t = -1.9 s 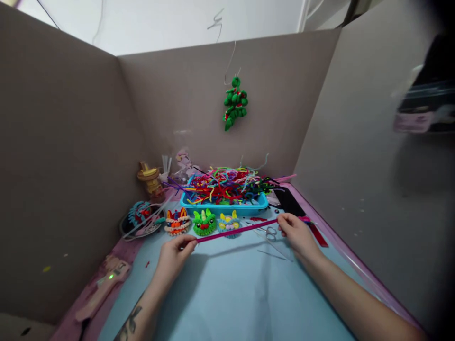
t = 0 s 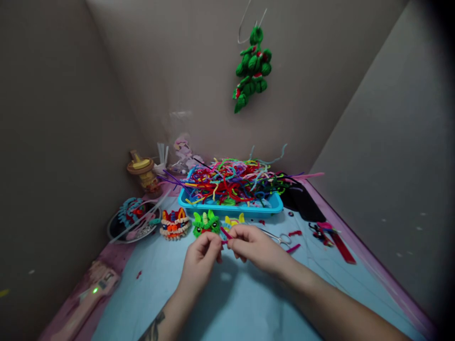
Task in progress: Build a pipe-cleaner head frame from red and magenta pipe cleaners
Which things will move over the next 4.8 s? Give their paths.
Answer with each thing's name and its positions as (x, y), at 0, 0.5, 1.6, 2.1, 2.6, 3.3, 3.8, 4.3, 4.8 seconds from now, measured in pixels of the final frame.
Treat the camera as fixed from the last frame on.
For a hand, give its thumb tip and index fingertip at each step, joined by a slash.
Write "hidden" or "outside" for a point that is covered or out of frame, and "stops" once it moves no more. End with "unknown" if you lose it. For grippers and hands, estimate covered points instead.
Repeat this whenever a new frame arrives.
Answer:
red pipe cleaner: hidden hidden hidden hidden (220, 163) (210, 212) (222, 224) (218, 226) (210, 220)
left hand: (221, 239)/(223, 248) (223, 250)/(230, 248) (187, 227)/(173, 211) (189, 229)/(179, 217) (187, 228)/(184, 220) (202, 237)/(199, 226) (188, 229)/(196, 237) (185, 226)/(185, 228) (172, 222)/(172, 226)
right hand: (229, 244)/(235, 249) (234, 245)/(234, 253) (234, 196)/(233, 199) (227, 177)/(225, 179) (231, 156)/(229, 158) (207, 212)/(217, 214) (230, 205)/(231, 203) (242, 196)/(241, 194) (240, 206)/(236, 199)

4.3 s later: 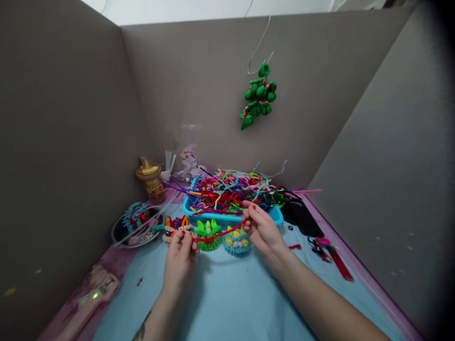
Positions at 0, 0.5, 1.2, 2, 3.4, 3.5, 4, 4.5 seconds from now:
red pipe cleaner: (224, 234) (216, 228) (212, 228) (193, 237) (206, 229) (205, 231) (201, 254) (193, 248)
left hand: (193, 232)/(191, 235) (180, 228)/(178, 231) (172, 227)/(169, 230) (147, 231)/(135, 232) (158, 226)/(153, 232) (156, 224)/(151, 232) (144, 222)/(145, 230) (162, 230)/(161, 225)
right hand: (247, 206)/(246, 204) (245, 216)/(241, 209) (247, 221)/(245, 218) (236, 243)/(236, 233) (246, 225)/(247, 232) (246, 229)/(248, 237) (240, 241)/(235, 238) (252, 214)/(248, 203)

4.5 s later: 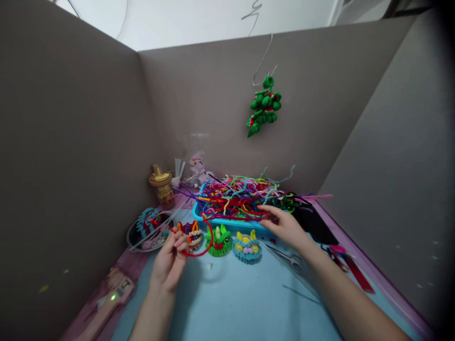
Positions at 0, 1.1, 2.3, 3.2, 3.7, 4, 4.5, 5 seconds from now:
red pipe cleaner: (205, 252) (208, 291) (215, 292) (217, 296) (214, 305) (215, 300) (220, 297) (220, 295)
red pipe cleaner: hidden hidden (247, 209) (238, 171) (229, 251) (228, 254) (229, 280) (236, 292)
left hand: (175, 234)/(174, 229) (194, 238)/(198, 239) (200, 240)/(202, 240) (206, 243)/(207, 244) (206, 240)/(205, 237) (198, 235)/(201, 234) (216, 244)/(216, 241) (226, 258)/(228, 250)
right hand: (262, 219)/(258, 209) (209, 196)/(207, 195) (242, 205)/(238, 203) (242, 158)/(232, 173) (243, 247)/(232, 257) (241, 241)/(237, 250) (243, 231)/(242, 238) (238, 247)/(233, 251)

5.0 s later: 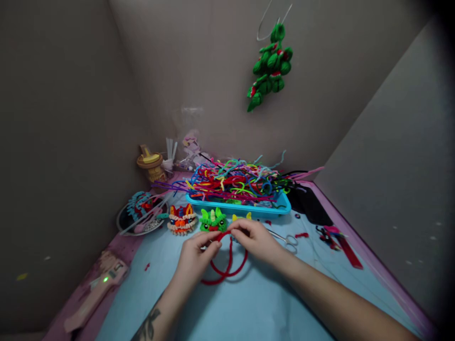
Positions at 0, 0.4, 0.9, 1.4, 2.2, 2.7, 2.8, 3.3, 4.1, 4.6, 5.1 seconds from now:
red pipe cleaner: (211, 282) (214, 283) (212, 289) (219, 289) stops
red pipe cleaner: (229, 275) (229, 279) (230, 292) (232, 283) (228, 295) (230, 292) (229, 289) (233, 296) (237, 298) (229, 292) (234, 279)
left hand: (219, 242)/(222, 234) (220, 242)/(224, 237) (229, 251)/(223, 240) (228, 249)/(229, 246) (226, 249)/(229, 250) (224, 250)/(230, 246) (225, 250)/(230, 247) (229, 248)/(227, 258) (229, 247)/(225, 258) (220, 241)/(220, 252) (220, 244)/(221, 255)
right hand: (232, 231)/(227, 235) (231, 234)/(224, 237) (231, 248)/(225, 250) (234, 242)/(234, 249) (230, 246)/(230, 247) (233, 248)/(234, 250) (233, 247)/(233, 251) (237, 244)/(233, 251) (236, 245)/(231, 251) (230, 240)/(232, 251) (229, 258)/(234, 258)

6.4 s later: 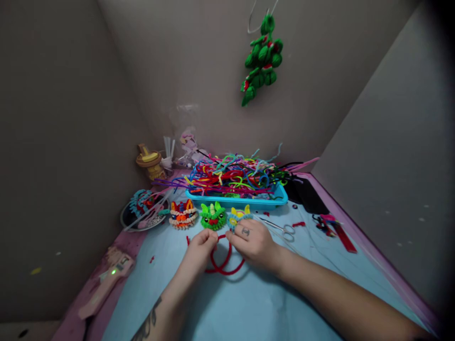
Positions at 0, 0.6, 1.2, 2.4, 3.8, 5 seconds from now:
red pipe cleaner: (211, 271) (211, 271) (211, 271) (211, 271) (211, 271) (222, 259)
red pipe cleaner: (228, 274) (233, 268) (232, 265) (232, 275) (225, 261) (244, 266)
left hand: (220, 232)/(214, 244) (218, 233)/(219, 242) (219, 236)/(219, 245) (223, 241)/(228, 237) (217, 228)/(219, 228) (222, 242)/(222, 244)
right hand: (231, 238)/(227, 242) (230, 241)/(230, 242) (229, 251)/(233, 250) (233, 237)/(232, 244) (231, 232)/(234, 235) (251, 241)/(246, 243)

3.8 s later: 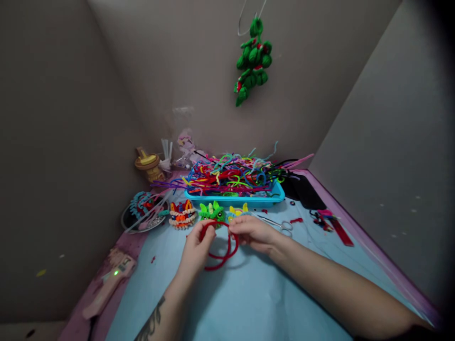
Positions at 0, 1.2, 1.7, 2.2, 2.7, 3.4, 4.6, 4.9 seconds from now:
red pipe cleaner: (211, 268) (220, 255) (226, 243) (208, 257) (181, 256) (177, 260) (180, 262) (180, 262)
red pipe cleaner: (223, 258) (243, 263) (243, 263) (246, 267) (244, 269) (240, 256) stops
left hand: (215, 226)/(217, 226) (221, 241)/(220, 243) (224, 258)/(220, 255) (205, 263)/(203, 262) (214, 236)/(213, 240) (216, 240)/(221, 235) (218, 245)/(225, 237) (218, 244)/(224, 231)
right hand: (228, 230)/(231, 233) (249, 238)/(245, 240) (236, 228)/(232, 230) (240, 241)/(241, 244) (235, 245)/(233, 244) (227, 170)/(219, 170) (224, 177)/(222, 175) (233, 166)/(225, 166)

